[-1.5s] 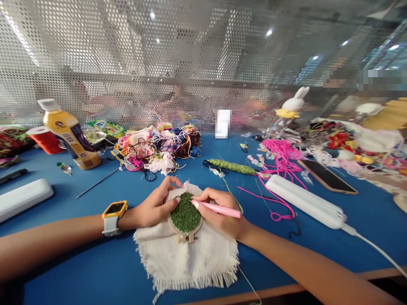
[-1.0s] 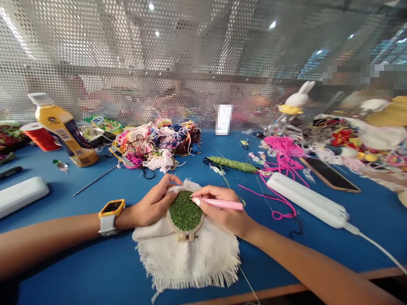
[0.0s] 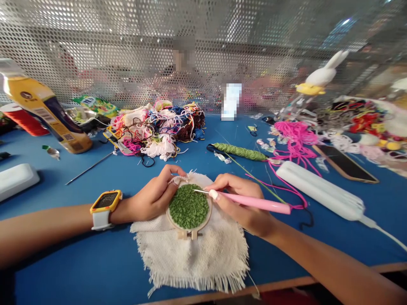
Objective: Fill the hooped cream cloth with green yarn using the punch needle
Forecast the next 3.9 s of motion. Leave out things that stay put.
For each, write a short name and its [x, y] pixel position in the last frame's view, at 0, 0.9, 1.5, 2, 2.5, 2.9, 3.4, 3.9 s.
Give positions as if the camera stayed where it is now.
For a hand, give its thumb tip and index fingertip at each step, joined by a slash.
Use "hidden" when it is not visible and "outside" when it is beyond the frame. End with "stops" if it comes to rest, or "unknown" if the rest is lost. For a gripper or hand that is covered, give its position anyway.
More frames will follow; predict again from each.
pink punch needle: [248, 202] [225, 201] [247, 207] [245, 208] [238, 215] [227, 240] [238, 223] [224, 210]
left hand: [179, 182]/[184, 178] [177, 187]/[184, 183] [178, 188]/[184, 183] [178, 188]/[184, 184] [178, 189]/[185, 185] [174, 189]/[183, 184] [177, 171]/[182, 169] [189, 202]/[183, 204]
right hand: [210, 192]/[207, 194] [196, 201]/[189, 200] [209, 198]/[218, 211] [208, 202]/[221, 217] [202, 206]/[206, 218] [195, 220]/[193, 214] [207, 208]/[205, 210] [199, 205]/[200, 207]

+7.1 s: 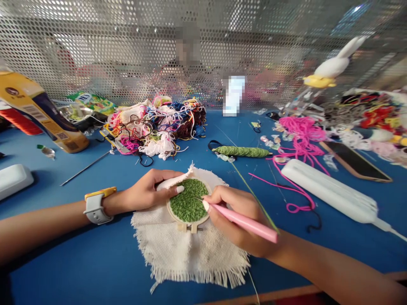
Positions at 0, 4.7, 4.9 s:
pink punch needle: [242, 220] [219, 174] [213, 162]
embroidery hoop with cream cloth: [189, 203] [179, 187] [179, 187]
right hand: [212, 205]/[213, 215] [200, 178]/[194, 177] [195, 168]/[193, 165]

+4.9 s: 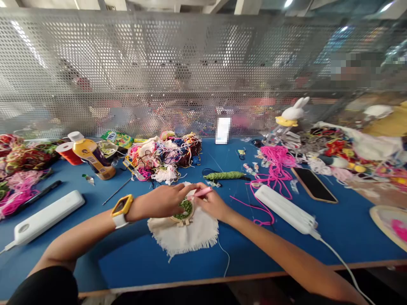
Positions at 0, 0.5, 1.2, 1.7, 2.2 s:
pink punch needle: [202, 192] [185, 174] [186, 174] [184, 170] [183, 168]
left hand: [182, 207]/[195, 186] [189, 187]/[190, 166] [189, 183]/[191, 162] [188, 179]/[187, 158] [187, 175]/[185, 157]
right hand: [191, 196]/[190, 193] [193, 198]/[191, 190] [183, 203]/[183, 201] [184, 204]/[184, 205] [186, 203]/[186, 205]

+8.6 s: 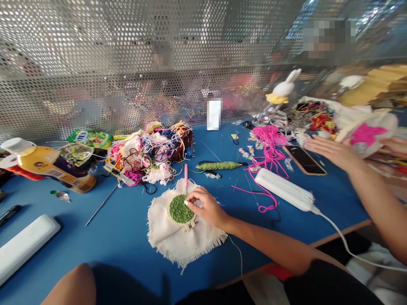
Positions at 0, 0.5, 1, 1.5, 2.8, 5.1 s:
pink punch needle: [186, 178] [186, 178] [188, 180] [190, 179] [184, 159] [184, 172]
right hand: [189, 202]/[188, 205] [187, 204]/[188, 205] [188, 204]/[187, 205] [190, 205]/[188, 202] [188, 200]/[186, 203] [266, 155]/[275, 143]

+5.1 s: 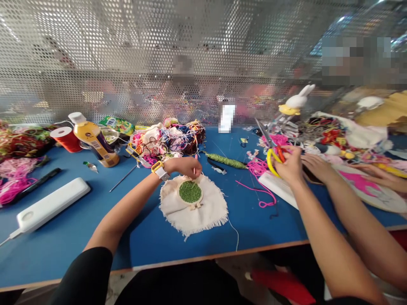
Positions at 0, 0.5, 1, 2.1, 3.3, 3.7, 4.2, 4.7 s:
scissors with yellow and red handles: [272, 150] [250, 208] [241, 214] [227, 215] [223, 214] [222, 212] [225, 213] [245, 194]
left hand: [193, 177]/[196, 180] [194, 185]/[199, 186] [192, 181]/[195, 184] [190, 182]/[192, 182] [191, 182]/[191, 183] [190, 182]/[192, 183] [190, 178]/[191, 181] [199, 168]/[199, 157]
right hand: [272, 158]/[283, 147] [246, 214]/[244, 202] [237, 221]/[238, 202] [228, 220]/[225, 212] [215, 239]/[224, 209] [214, 224]/[222, 207] [219, 221]/[228, 208] [252, 200]/[251, 192]

